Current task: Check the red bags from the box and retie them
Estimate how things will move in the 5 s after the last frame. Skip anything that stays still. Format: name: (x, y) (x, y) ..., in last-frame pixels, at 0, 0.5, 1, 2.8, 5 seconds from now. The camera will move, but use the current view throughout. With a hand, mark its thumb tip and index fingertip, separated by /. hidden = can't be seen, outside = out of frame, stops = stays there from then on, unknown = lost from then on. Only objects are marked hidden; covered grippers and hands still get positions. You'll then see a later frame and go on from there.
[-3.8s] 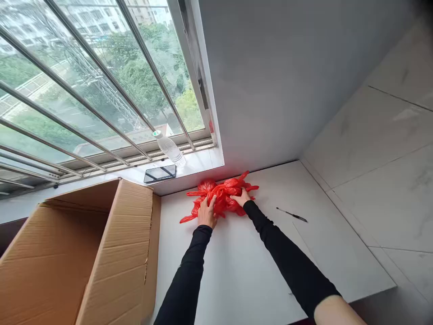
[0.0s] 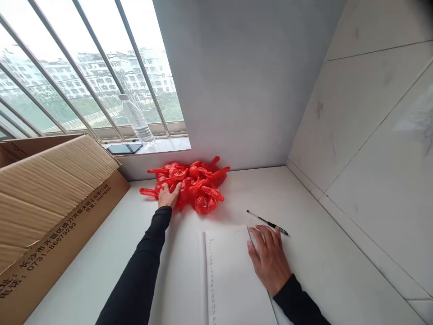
knotted red plastic bag: (206, 199) (206, 199) (224, 207) (217, 276) (203, 266)
knotted red plastic bag: (173, 176) (193, 180) stops
left hand: (183, 183)/(173, 181) (186, 227)/(186, 217) (184, 256)/(187, 244) unknown
right hand: (251, 244)/(248, 232) (252, 242)/(249, 231) (240, 204)/(235, 200) (234, 243)/(231, 239) (222, 266)/(217, 256)

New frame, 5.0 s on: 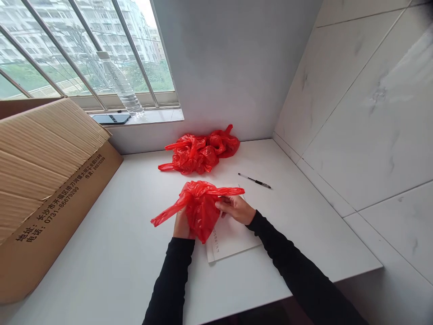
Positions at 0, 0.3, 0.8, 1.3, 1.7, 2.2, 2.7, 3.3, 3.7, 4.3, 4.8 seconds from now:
knotted red plastic bag: (201, 210) (212, 203) (212, 203) (208, 204) (209, 199) (212, 203) (211, 203) (216, 206) (210, 204) (210, 205) (211, 199)
right hand: (217, 202)/(213, 199) (224, 192)/(223, 193) (222, 195)/(220, 194) (221, 193)/(217, 198) (222, 193)/(218, 196) (231, 184)/(220, 193) (231, 187)/(219, 192) (224, 192)/(218, 190) (219, 196)/(213, 194) (216, 200)/(216, 192) (219, 197)/(217, 191)

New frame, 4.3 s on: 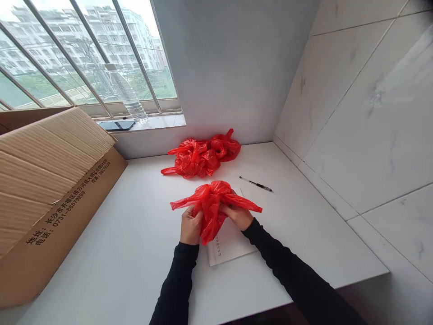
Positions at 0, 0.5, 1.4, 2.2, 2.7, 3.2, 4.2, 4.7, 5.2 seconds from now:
knotted red plastic bag: (212, 209) (215, 202) (215, 198) (213, 204) (203, 223) (121, 234) (125, 228) stops
knotted red plastic bag: (189, 151) (189, 151) (189, 151) (189, 151) (189, 151) (189, 151) (190, 149) (199, 161) (213, 179)
left hand: (207, 206)/(208, 205) (210, 208)/(206, 195) (207, 207)/(207, 192) (213, 210)/(194, 190) (162, 207)/(174, 200) (133, 202)/(108, 190) (161, 139)/(161, 139) unknown
right hand: (218, 204)/(218, 196) (221, 201)/(219, 195) (220, 202)/(222, 197) (227, 193)/(220, 203) (218, 206)/(211, 206) (223, 198)/(218, 196) (259, 178)/(258, 175) unknown

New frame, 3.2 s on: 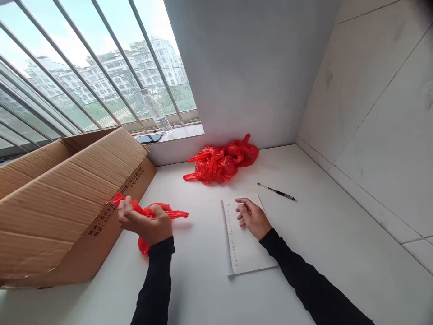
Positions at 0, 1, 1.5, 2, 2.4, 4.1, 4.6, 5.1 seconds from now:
knotted red plastic bag: (209, 159) (208, 155) (216, 168) (229, 187) (242, 207) (237, 215) (239, 225) (241, 216)
left hand: (161, 204)/(142, 193) (183, 146)/(183, 146) unknown
right hand: (240, 204)/(235, 202) (272, 191)/(272, 187) unknown

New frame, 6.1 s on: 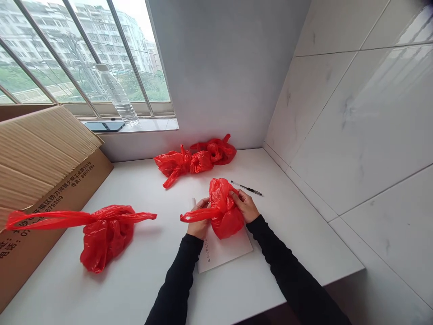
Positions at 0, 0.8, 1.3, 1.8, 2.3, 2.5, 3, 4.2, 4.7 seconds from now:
knotted red plastic bag: (224, 209) (215, 206) (214, 207) (223, 204) (219, 204) (222, 204) (221, 205) (213, 203) (211, 198)
left hand: (216, 205)/(214, 198) (213, 204)/(210, 203) (213, 202)/(209, 199) (225, 215)/(219, 201) (211, 205)/(209, 198) (208, 204)/(209, 196) (203, 204)/(209, 199) (198, 201)/(204, 199) (200, 203)/(199, 192)
right hand: (230, 193)/(227, 195) (225, 202)/(223, 193) (228, 196)/(222, 194) (229, 197)/(226, 195) (227, 198)/(224, 193) (230, 198)/(225, 192) (229, 201)/(226, 199) (223, 205)/(219, 198) (221, 208)/(220, 196)

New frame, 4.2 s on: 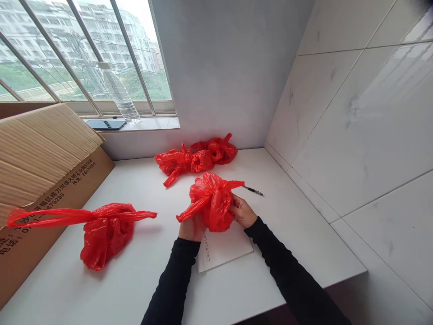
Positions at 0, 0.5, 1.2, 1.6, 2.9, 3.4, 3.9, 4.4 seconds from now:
knotted red plastic bag: (213, 201) (211, 197) (137, 223) (140, 222) (130, 205) stops
knotted red plastic bag: (174, 162) (174, 162) (174, 162) (174, 162) hidden (221, 197) (235, 199) (236, 199)
left hand: (198, 200)/(204, 197) (200, 202)/(200, 191) (126, 221)/(118, 210) (148, 229)/(127, 217) unknown
right hand: (223, 204)/(220, 197) (222, 207)/(220, 195) (220, 204)/(218, 200) (219, 208)/(215, 207) (217, 206)/(212, 204) (224, 197)/(220, 195) (243, 185)/(238, 190) (255, 184)/(248, 190)

